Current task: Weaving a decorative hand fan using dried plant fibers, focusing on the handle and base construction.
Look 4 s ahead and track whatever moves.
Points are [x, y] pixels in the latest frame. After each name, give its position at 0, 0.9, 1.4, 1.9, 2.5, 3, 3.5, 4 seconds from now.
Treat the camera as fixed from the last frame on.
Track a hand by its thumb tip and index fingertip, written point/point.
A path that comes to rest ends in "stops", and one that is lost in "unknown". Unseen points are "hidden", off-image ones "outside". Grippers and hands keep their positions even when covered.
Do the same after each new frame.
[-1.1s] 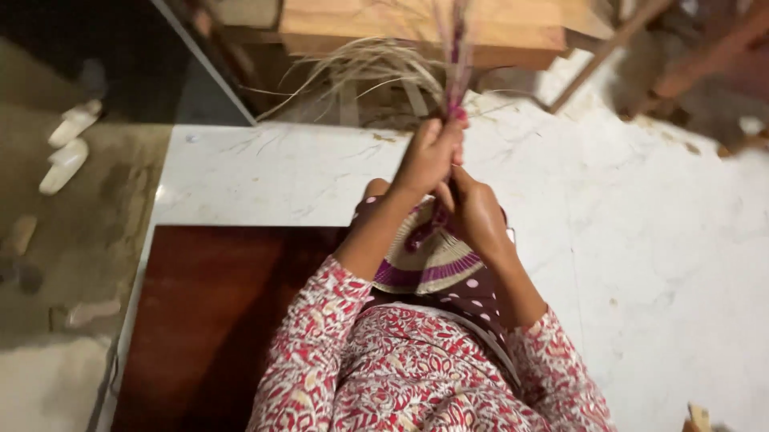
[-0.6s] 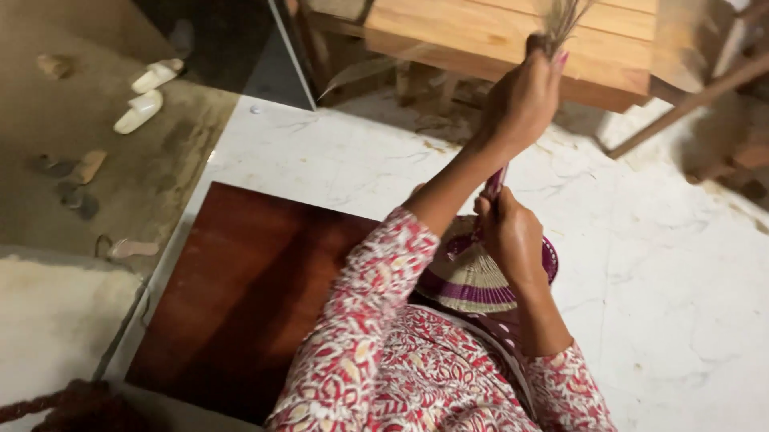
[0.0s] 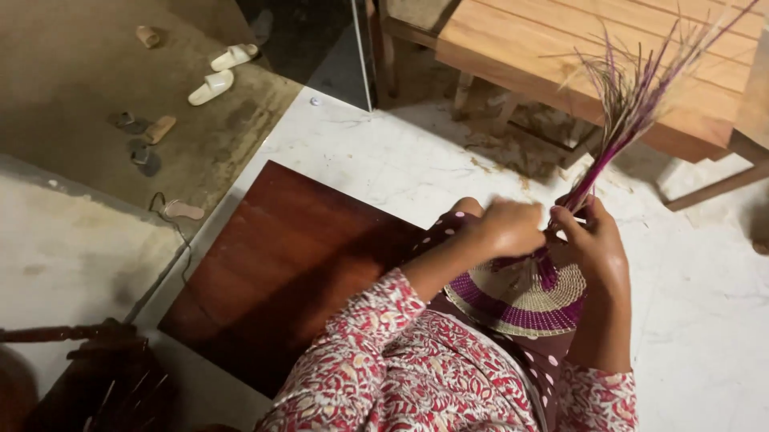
purple and beige woven hand fan: [538, 266] [523, 262] [527, 255] [525, 259] [519, 258] [551, 268] [596, 275] [574, 260]
left hand: [543, 237]/[522, 232] [558, 232]/[545, 228] [548, 209]/[548, 213] [551, 228]/[554, 216] [533, 227]/[543, 222] [574, 247]/[573, 236] [624, 259]/[640, 241] [581, 233]/[610, 229]
right hand: [557, 212]/[561, 213] outside/[760, 155] [568, 232]/[564, 223] [559, 243]/[561, 230] [545, 245]/[548, 231] [590, 233]/[608, 216] [681, 246]/[675, 231] [673, 237]/[661, 218]

